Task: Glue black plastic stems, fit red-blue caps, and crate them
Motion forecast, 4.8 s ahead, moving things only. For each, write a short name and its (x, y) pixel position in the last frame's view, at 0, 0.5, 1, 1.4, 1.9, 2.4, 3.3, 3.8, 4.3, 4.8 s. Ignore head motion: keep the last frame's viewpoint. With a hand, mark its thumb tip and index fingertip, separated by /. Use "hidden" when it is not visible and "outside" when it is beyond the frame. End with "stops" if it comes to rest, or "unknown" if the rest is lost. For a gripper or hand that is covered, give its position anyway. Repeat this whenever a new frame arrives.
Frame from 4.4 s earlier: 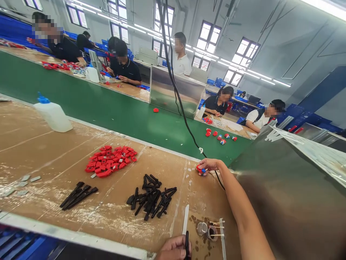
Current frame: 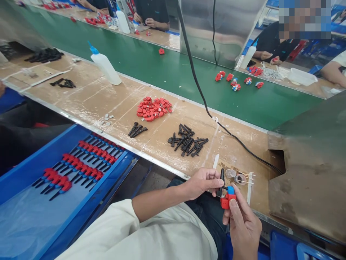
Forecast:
black plastic stem: (221, 182) (220, 182) (220, 183) (222, 176) (220, 181) (214, 184) (218, 188) (220, 235) (225, 212) (223, 205)
red-blue plastic cap: (228, 198) (223, 197) (220, 197) (225, 192) (226, 201) (217, 203) (224, 212) (223, 255) (228, 237) (226, 227)
left hand: (227, 183)/(218, 185) (228, 184)/(218, 185) (227, 185)/(217, 185) (226, 179)/(221, 181) (217, 196)/(230, 194) (209, 194)/(221, 198) (214, 203)/(234, 212) outside (222, 246)/(249, 248) (217, 222)/(241, 231)
right hand: (230, 201)/(231, 187) (223, 205)/(232, 188) (219, 204)/(229, 188) (226, 197)/(227, 184) (220, 200)/(227, 194) (211, 201)/(222, 195) (219, 210)/(229, 197) unknown

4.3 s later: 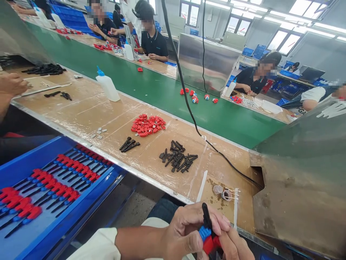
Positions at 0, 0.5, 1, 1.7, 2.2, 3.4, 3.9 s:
black plastic stem: (207, 217) (206, 211) (209, 197) (209, 192) (211, 199) outside outside
red-blue plastic cap: (209, 240) (208, 231) (211, 216) (215, 208) (214, 216) outside outside
left hand: (202, 243)/(225, 246) (200, 225)/(220, 234) (205, 211)/(220, 215) (208, 192)/(216, 197) (207, 202)/(219, 200) outside outside
right hand: (207, 236)/(219, 219) (207, 228)/(219, 214) (206, 217)/(213, 203) (218, 205)/(206, 207) (216, 213)/(204, 212) outside outside

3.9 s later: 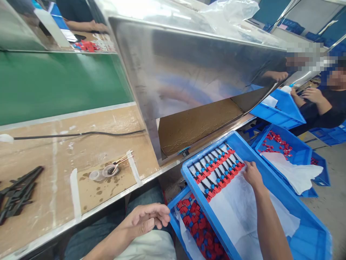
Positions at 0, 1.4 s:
left hand: (154, 221)/(169, 212) (151, 203)/(149, 203)
right hand: (245, 168)/(243, 162) (136, 244)/(138, 243)

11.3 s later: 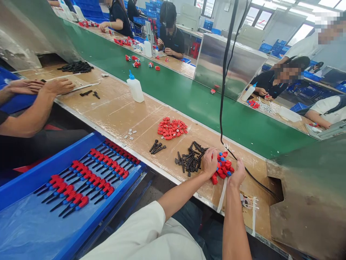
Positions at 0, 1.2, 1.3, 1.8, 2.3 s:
left hand: (215, 152)/(219, 150) (221, 166)/(220, 158) (217, 168)/(219, 162) (214, 182)/(219, 176) outside
right hand: (238, 162)/(235, 156) (233, 169)/(233, 162) (235, 173)/(234, 167) (218, 188)/(214, 186) outside

